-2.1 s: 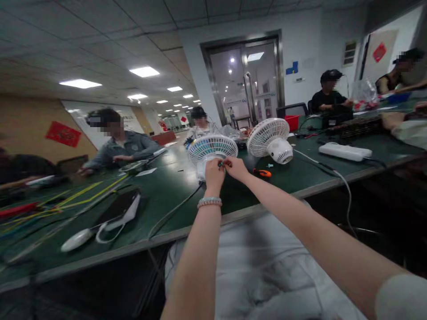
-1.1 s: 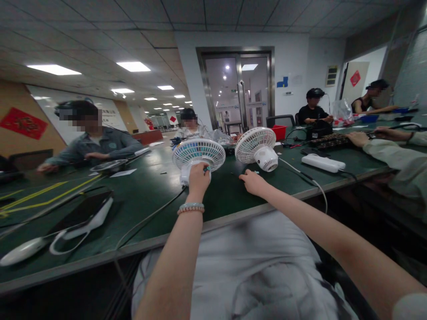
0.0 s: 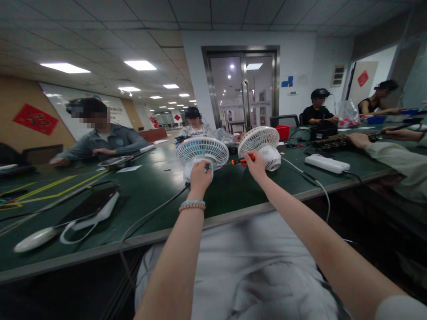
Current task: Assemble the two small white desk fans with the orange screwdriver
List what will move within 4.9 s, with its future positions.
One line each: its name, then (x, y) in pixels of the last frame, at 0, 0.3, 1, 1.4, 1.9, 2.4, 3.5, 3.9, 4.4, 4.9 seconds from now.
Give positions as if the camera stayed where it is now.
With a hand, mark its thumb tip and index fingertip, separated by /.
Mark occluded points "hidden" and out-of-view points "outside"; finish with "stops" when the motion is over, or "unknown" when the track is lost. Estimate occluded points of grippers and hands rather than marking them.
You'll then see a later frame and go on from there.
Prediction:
right hand: (245, 155)/(245, 156) (244, 155)/(243, 156) (241, 157)/(241, 157) (241, 157)/(241, 157) (241, 157)/(241, 158) (241, 156)/(241, 158) (245, 163)/(244, 155) (245, 164)/(244, 156) (240, 161)/(241, 160) (243, 160)/(241, 158)

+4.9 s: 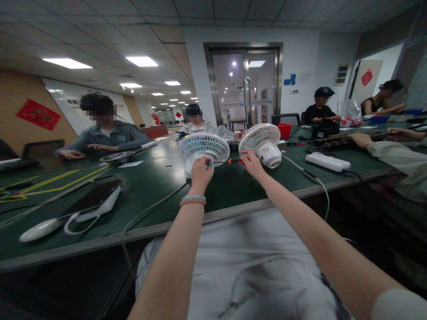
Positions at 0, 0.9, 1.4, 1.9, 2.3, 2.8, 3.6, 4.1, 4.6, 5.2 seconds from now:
right hand: (243, 157)/(241, 154) (245, 151)/(245, 155) (245, 152)/(244, 154) (244, 152)/(243, 156) (244, 154)/(243, 154) (244, 152)/(242, 153) (246, 151)/(242, 151) (247, 148)/(245, 153) stops

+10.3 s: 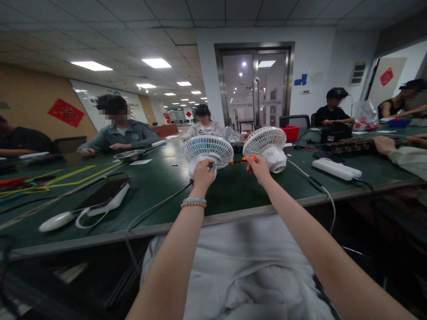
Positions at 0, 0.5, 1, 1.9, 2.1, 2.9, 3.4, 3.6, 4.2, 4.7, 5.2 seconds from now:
right hand: (247, 157)/(246, 157) (247, 158)/(245, 157) (247, 159)/(245, 158) (247, 157)/(245, 159) (247, 157)/(246, 165) (247, 161)/(246, 156) (251, 166)/(245, 161) (250, 165)/(244, 161) (248, 164)/(244, 157) (247, 163)/(245, 156) (246, 160)/(245, 160)

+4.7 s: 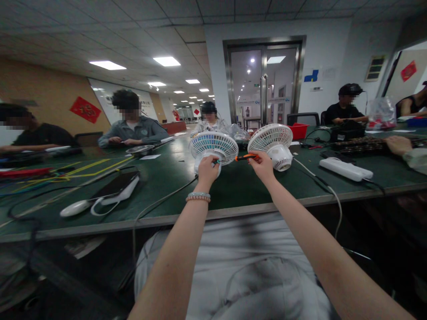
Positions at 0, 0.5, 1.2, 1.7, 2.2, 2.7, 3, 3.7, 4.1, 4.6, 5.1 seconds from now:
orange and black screwdriver: (244, 157) (244, 160) (245, 160) (244, 160) (244, 160) (243, 160) (244, 161) (246, 160) (250, 160) (254, 167) (253, 173)
right hand: (251, 160)/(249, 153) (250, 156)/(249, 156) (254, 157)/(250, 157) (253, 154)/(250, 160) (252, 159)/(248, 157) (252, 155)/(250, 163) (253, 155)/(252, 165) (257, 153)/(253, 161) (259, 153)/(255, 159) (251, 168)/(252, 168) (252, 178)/(256, 171)

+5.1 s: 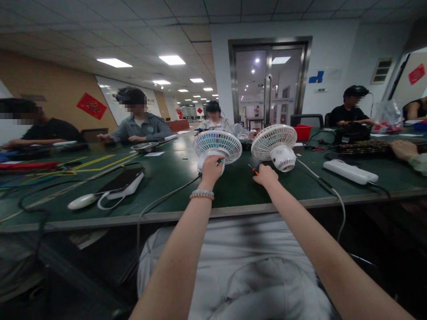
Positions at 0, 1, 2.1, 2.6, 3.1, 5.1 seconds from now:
left hand: (222, 163)/(225, 158) (205, 160)/(203, 153) (198, 163)/(200, 165) (200, 163)/(201, 165) unknown
right hand: (255, 178)/(260, 171) (229, 173)/(233, 164) unknown

